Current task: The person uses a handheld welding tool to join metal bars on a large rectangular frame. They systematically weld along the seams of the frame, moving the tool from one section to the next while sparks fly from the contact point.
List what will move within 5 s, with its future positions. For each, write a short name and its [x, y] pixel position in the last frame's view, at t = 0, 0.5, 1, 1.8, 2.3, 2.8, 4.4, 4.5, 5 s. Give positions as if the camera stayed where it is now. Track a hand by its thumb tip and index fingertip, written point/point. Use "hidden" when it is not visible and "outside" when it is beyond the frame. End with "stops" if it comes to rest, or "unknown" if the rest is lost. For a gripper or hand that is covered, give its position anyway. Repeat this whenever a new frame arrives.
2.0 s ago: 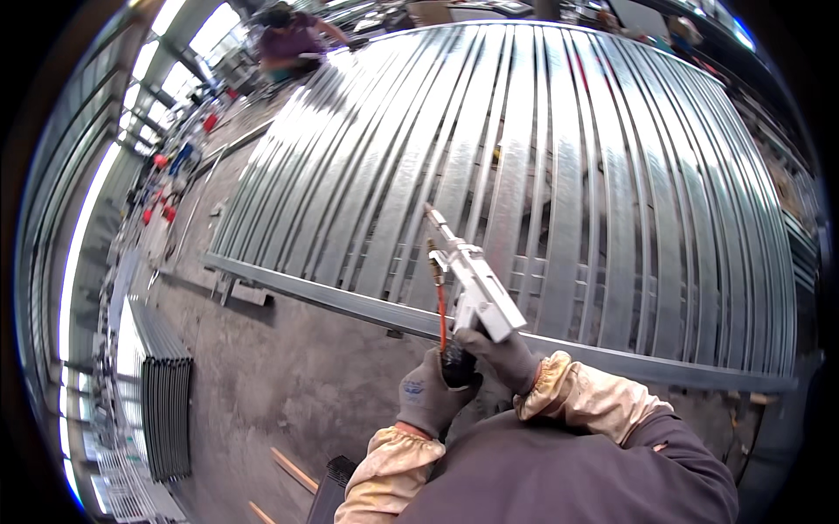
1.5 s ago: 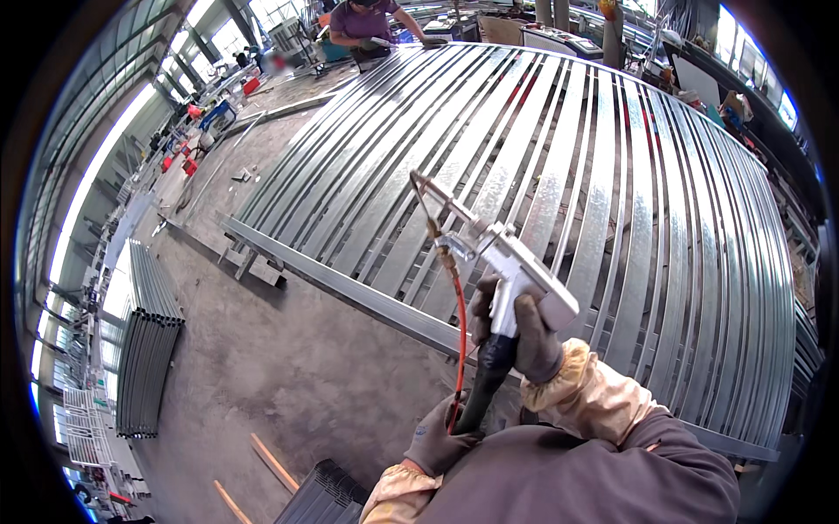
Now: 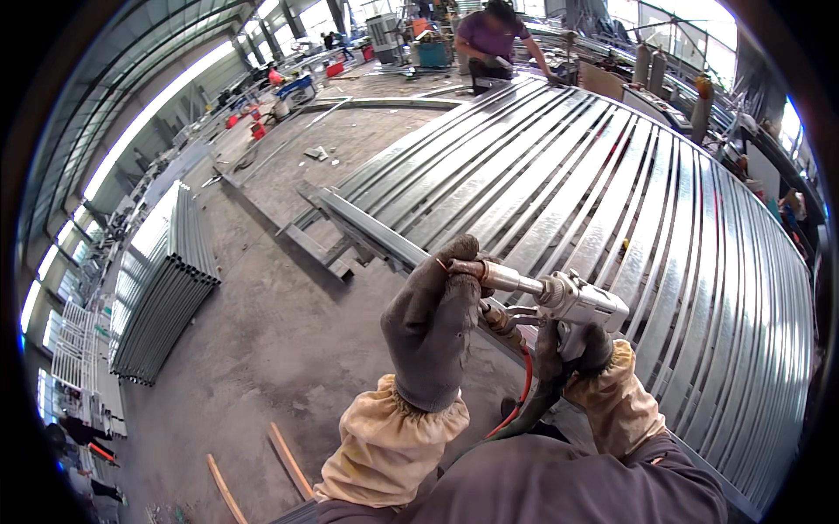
silver handheld laser welding gun with hose: [564, 299] [449, 199] [365, 172] [294, 175] [290, 143] [297, 105] [453, 118] [422, 78] [387, 64]
left hand: [461, 281]/[460, 242] [369, 193]/[366, 172] [283, 188]/[278, 177] [235, 189]/[239, 184] [229, 162]/[229, 156] [251, 109]/[257, 106] [356, 214]/[357, 207] stops
right hand: [603, 328]/[542, 313] [488, 220]/[447, 229] [396, 186]/[362, 190] [308, 189]/[294, 184] [288, 149]/[292, 160] [308, 120]/[311, 130] [451, 115]/[468, 127] [420, 73]/[452, 83] [385, 54]/[408, 53]

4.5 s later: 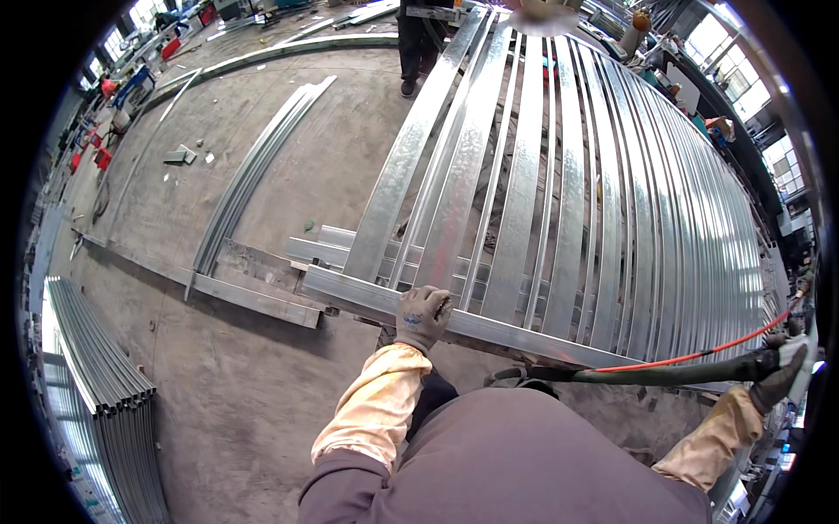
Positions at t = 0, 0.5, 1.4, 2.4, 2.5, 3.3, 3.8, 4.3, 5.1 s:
silver handheld laser welding gun with hose: [800, 347] [796, 269] [659, 24] hidden hidden [400, 221] [392, 230] stops
left hand: [448, 305]/[446, 294] [447, 303]/[445, 298] [715, 233]/[682, 167] [364, 288]/[333, 306] [342, 296]/[334, 314] [351, 307]/[349, 322] stops
right hand: [801, 334]/[792, 315] [801, 238]/[791, 221] [680, 52]/[641, 35] unknown

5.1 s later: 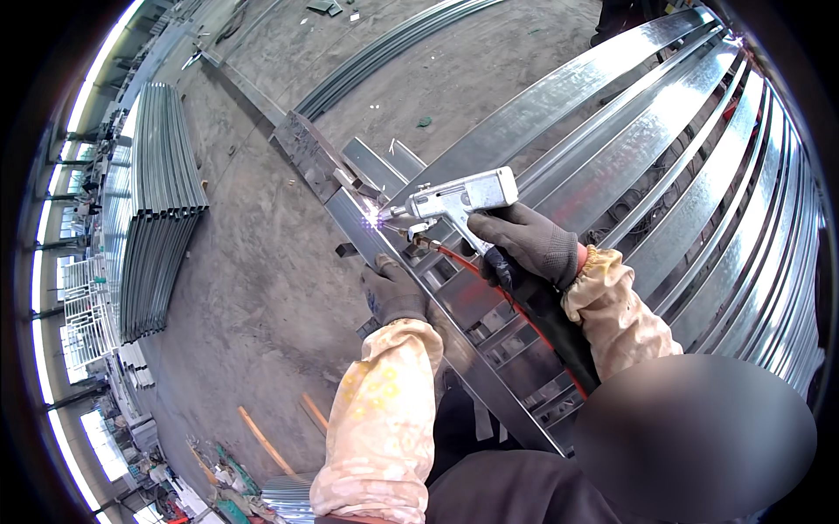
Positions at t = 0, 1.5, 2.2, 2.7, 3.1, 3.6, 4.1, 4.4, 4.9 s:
silver handheld laser welding gun with hose: [456, 200] [464, 209] [467, 214] [471, 219] [472, 223] [477, 229] [480, 244] [482, 245] [487, 249]
right hand: [472, 217]/[460, 221] [479, 229]/[467, 233] [482, 236]/[469, 237] [483, 243]/[474, 242] [486, 247]/[477, 246] [489, 253]/[481, 256] [490, 273]/[480, 270] [492, 276]/[480, 272] [497, 279]/[485, 276]

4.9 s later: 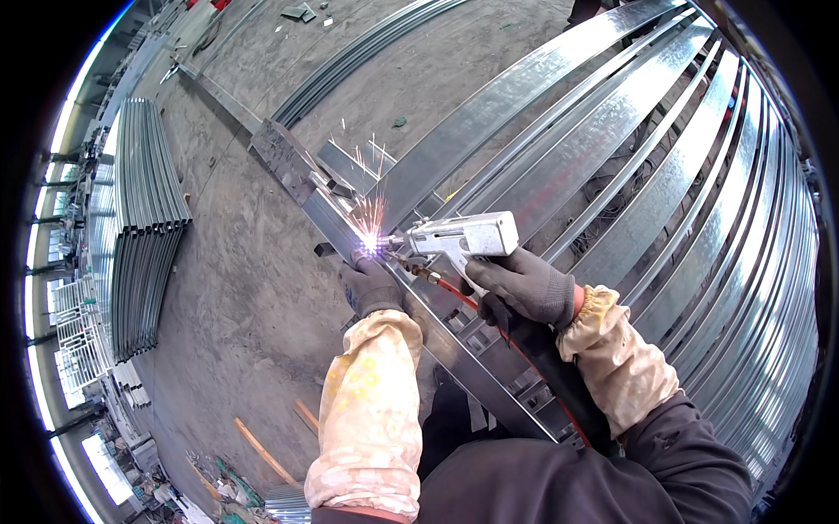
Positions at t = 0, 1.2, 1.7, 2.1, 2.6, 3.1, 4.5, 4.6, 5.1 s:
silver handheld laser welding gun with hose: [459, 240] [482, 262] [484, 266] [486, 266] [490, 271] [510, 289] [515, 295] [516, 296] [520, 301]
right hand: [470, 266]/[460, 266] [495, 288]/[480, 284] [497, 290]/[482, 287] [499, 291]/[483, 284] [506, 297]/[490, 294] [526, 317]/[508, 310] [530, 322]/[514, 316] [531, 323]/[514, 317] [536, 328]/[518, 316]

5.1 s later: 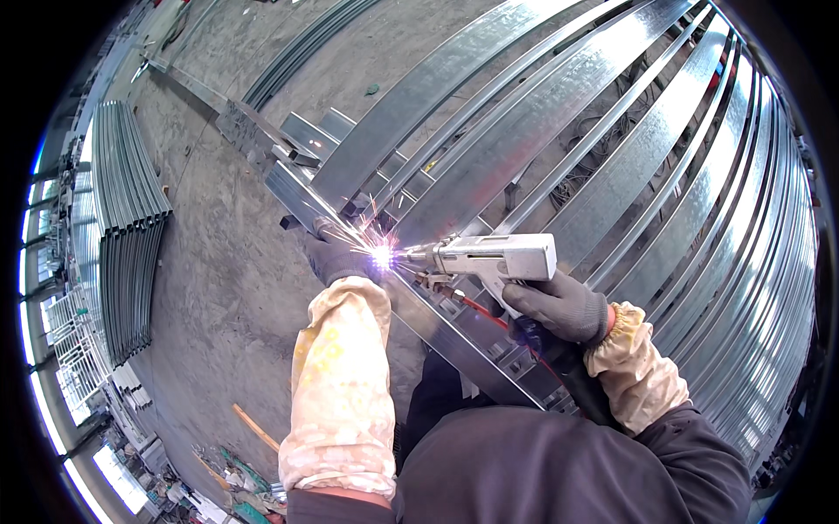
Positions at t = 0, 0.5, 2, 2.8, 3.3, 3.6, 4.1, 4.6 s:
silver handheld laser welding gun with hose: [490, 259] [493, 266] [510, 284] [516, 294] [529, 304] [542, 307] stops
right hand: [508, 288]/[490, 276] [509, 299]/[492, 286] [525, 314]/[507, 307] [531, 329]/[513, 317] [545, 337]/[525, 314] [561, 338]/[540, 319] [559, 337]/[538, 326] [559, 340]/[539, 328]

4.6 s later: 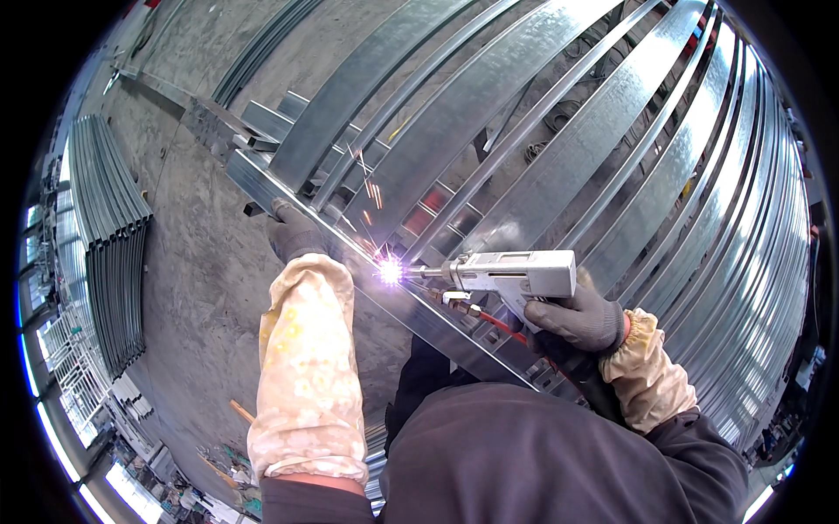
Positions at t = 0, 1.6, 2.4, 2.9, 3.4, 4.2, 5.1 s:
silver handheld laser welding gun with hose: [507, 275] [533, 300] [537, 304] [541, 308] [546, 312] [553, 319] [562, 326]
right hand: [531, 308]/[511, 296] [553, 333]/[530, 315] [557, 337]/[536, 328] [562, 340]/[539, 328] [566, 343]/[541, 322] [570, 350]/[548, 331] [577, 360]/[555, 338]

